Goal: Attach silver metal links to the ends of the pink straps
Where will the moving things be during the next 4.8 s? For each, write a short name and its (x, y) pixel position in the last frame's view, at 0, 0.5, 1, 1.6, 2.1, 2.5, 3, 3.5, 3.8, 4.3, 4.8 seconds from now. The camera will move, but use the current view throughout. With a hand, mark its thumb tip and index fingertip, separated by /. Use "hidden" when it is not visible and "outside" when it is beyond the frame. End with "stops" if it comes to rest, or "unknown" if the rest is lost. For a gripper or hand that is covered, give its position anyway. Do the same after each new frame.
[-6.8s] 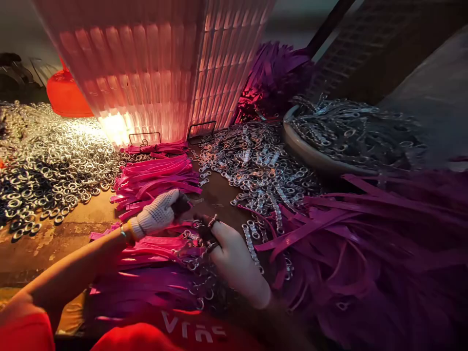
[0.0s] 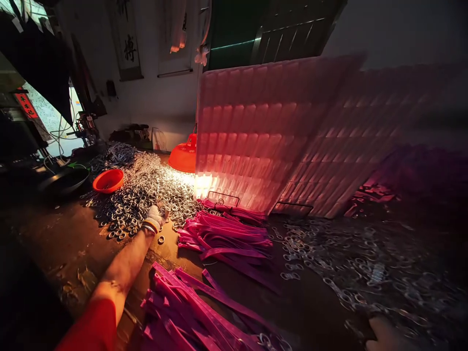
handful of silver rings: hidden (193, 239) (185, 248) (202, 253) (213, 282) (230, 304) (253, 302) hidden hidden hidden hidden
silver metal link: hidden (207, 235) (181, 204) (219, 240) (256, 265) (258, 301) (277, 296) (321, 331) (320, 320) (265, 313) (259, 310)
pink strap: hidden hidden hidden hidden hidden hidden hidden (242, 237) (259, 258) (246, 289) (239, 286)

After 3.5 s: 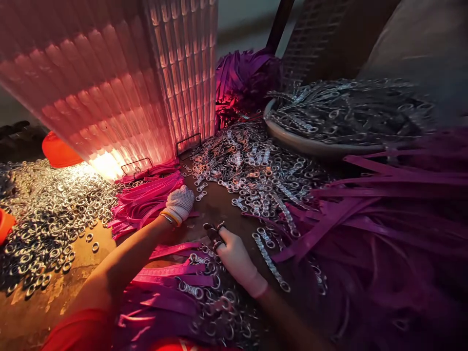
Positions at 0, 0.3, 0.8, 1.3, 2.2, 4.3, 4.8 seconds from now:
silver metal link: (217, 231) (211, 227) (183, 253) (180, 253) hidden hidden hidden
pink strap: (159, 201) (166, 215) (162, 250) (161, 249) hidden hidden hidden
silver metal link: hidden hidden hidden hidden (200, 198) (212, 237) (198, 242)
left hand: (189, 193)/(187, 194) (180, 215)/(182, 215) (173, 251)/(170, 262) (175, 265)/(177, 272) (163, 240)/(173, 243) unknown
right hand: (216, 241)/(210, 242) (212, 242)/(202, 240) (193, 265)/(187, 263) (192, 267)/(182, 258) (206, 204)/(202, 202) (211, 250)/(198, 235) (208, 258)/(196, 255)

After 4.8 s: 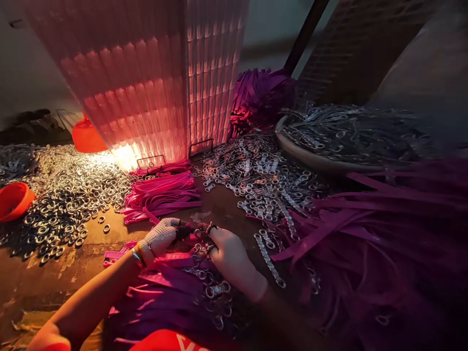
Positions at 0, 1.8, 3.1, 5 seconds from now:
handful of silver rings: hidden hidden (178, 265) (154, 242)
silver metal link: (206, 230) (201, 243) hidden hidden
pink strap: (172, 224) (169, 245) hidden hidden
left hand: (191, 228)/(191, 236) (150, 248)/(150, 248) (191, 247)/(198, 236) (158, 222)/(158, 226)
right hand: (214, 245)/(203, 241) (207, 252)/(208, 250) (193, 251)/(180, 233) unknown

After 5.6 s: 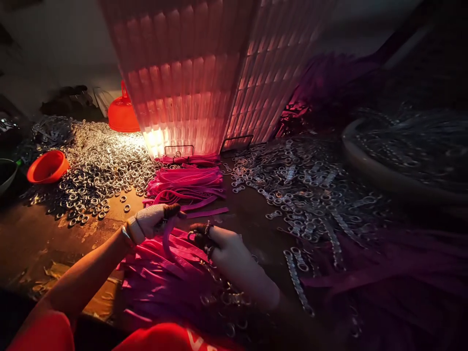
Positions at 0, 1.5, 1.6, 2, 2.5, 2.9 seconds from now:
silver metal link: (205, 232) (220, 244) (223, 243) (232, 237) hidden hidden
pink strap: (168, 232) (186, 236) (188, 235) (191, 231) hidden hidden
silver metal link: hidden hidden hidden hidden (276, 218) (215, 237)
left hand: (180, 205)/(181, 216) (202, 256)/(199, 264) (202, 256)/(199, 264) (169, 227)/(175, 220) (207, 224)/(215, 228) (211, 234)/(210, 218)
right hand: (202, 243)/(190, 240) (228, 263)/(223, 259) (231, 261)/(226, 257) (246, 248)/(242, 244) (274, 220)/(268, 220) (221, 244)/(209, 232)

